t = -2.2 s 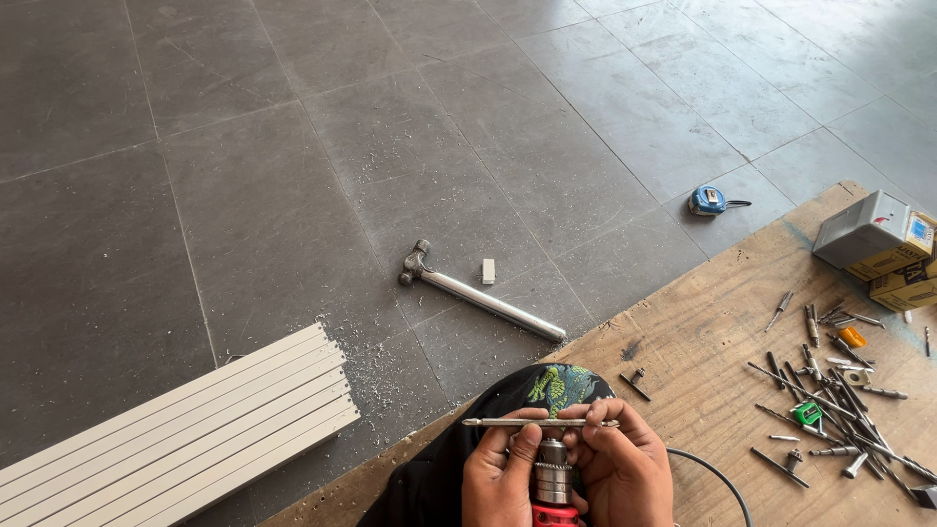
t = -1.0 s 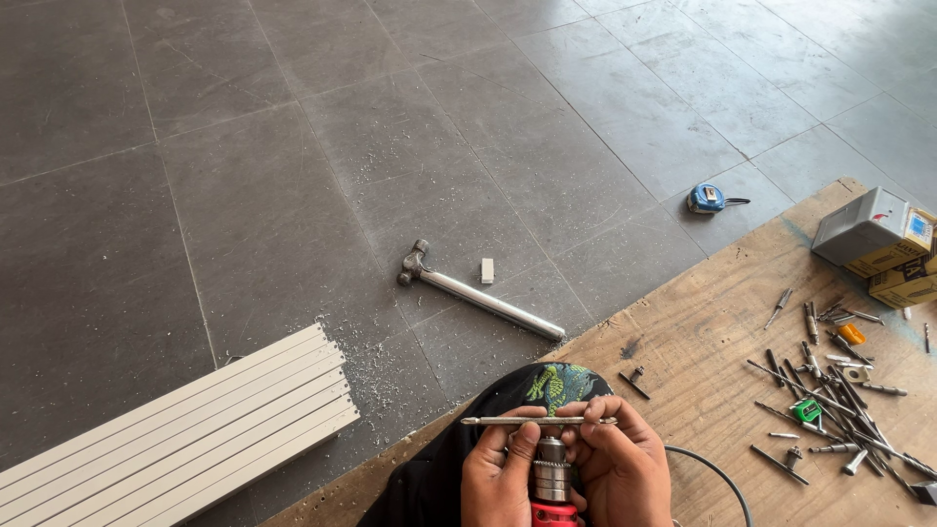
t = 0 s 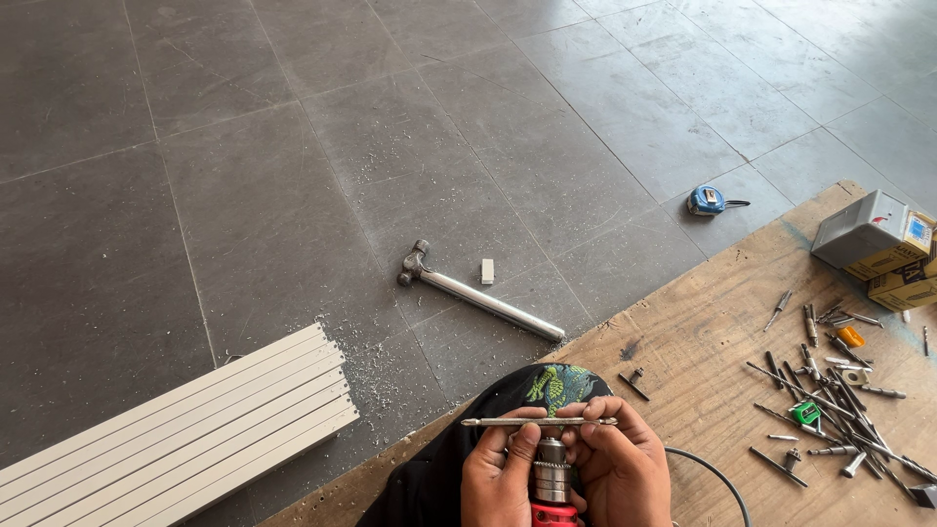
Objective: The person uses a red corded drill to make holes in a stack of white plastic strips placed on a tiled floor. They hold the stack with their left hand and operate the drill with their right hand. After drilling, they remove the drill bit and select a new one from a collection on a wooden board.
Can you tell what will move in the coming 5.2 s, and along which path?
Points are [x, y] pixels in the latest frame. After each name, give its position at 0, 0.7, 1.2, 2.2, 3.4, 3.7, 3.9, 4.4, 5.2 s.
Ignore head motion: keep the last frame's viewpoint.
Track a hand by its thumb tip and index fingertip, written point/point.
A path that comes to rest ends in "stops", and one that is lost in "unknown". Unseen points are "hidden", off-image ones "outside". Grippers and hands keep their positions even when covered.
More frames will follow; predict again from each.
left hand: [532, 423]/[546, 413] [530, 422]/[544, 412] [530, 421]/[544, 413] [529, 420]/[543, 412] [529, 421]/[542, 413] [529, 419]/[543, 414] [528, 419]/[544, 414] [527, 420]/[544, 421] [482, 409]/[526, 411]
right hand: [592, 427]/[593, 412] [590, 426]/[591, 412] [591, 425]/[590, 412] [590, 424]/[589, 413] [590, 424]/[588, 412] [590, 424]/[589, 412] [591, 423]/[588, 411] [590, 414]/[584, 398] [601, 401]/[588, 388]

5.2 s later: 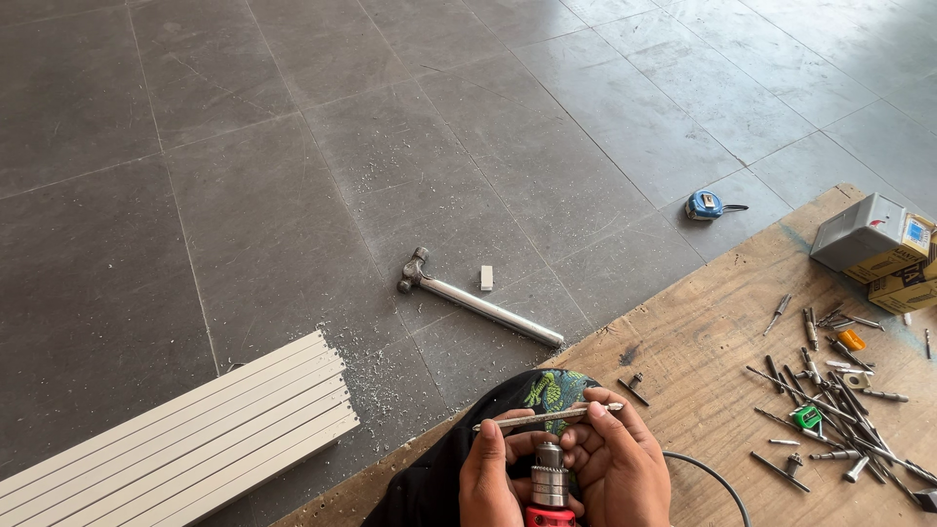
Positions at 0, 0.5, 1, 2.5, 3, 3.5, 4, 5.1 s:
long double-ended metal driver bit: [548, 417] [547, 418] [543, 418] [697, 444] [696, 438] [703, 437] [708, 439] [715, 447]
red corded drill: [549, 501] [548, 501] [541, 502] [533, 480] [539, 491] [534, 488] [533, 487] [522, 451]
left hand: [482, 415]/[526, 417] [484, 414]/[527, 418] [482, 414]/[520, 420] [565, 429]/[564, 454] [587, 415]/[590, 435] [585, 405]/[586, 426] [582, 403]/[585, 422] [556, 397]/[562, 418]
right hand: [600, 407]/[588, 394] [602, 407]/[588, 393] [596, 409]/[584, 395] [744, 445]/[727, 447] [742, 429]/[715, 440] [758, 435]/[718, 441] [771, 440]/[733, 431] [728, 442]/[729, 444]

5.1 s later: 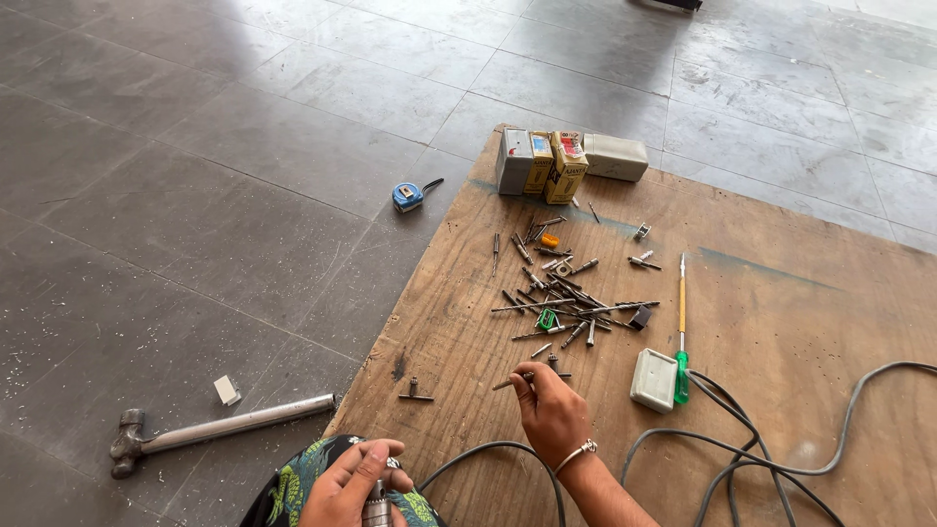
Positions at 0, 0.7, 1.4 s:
right hand: [513, 373]/[519, 371] [497, 381]/[504, 390] [491, 376]/[495, 381]

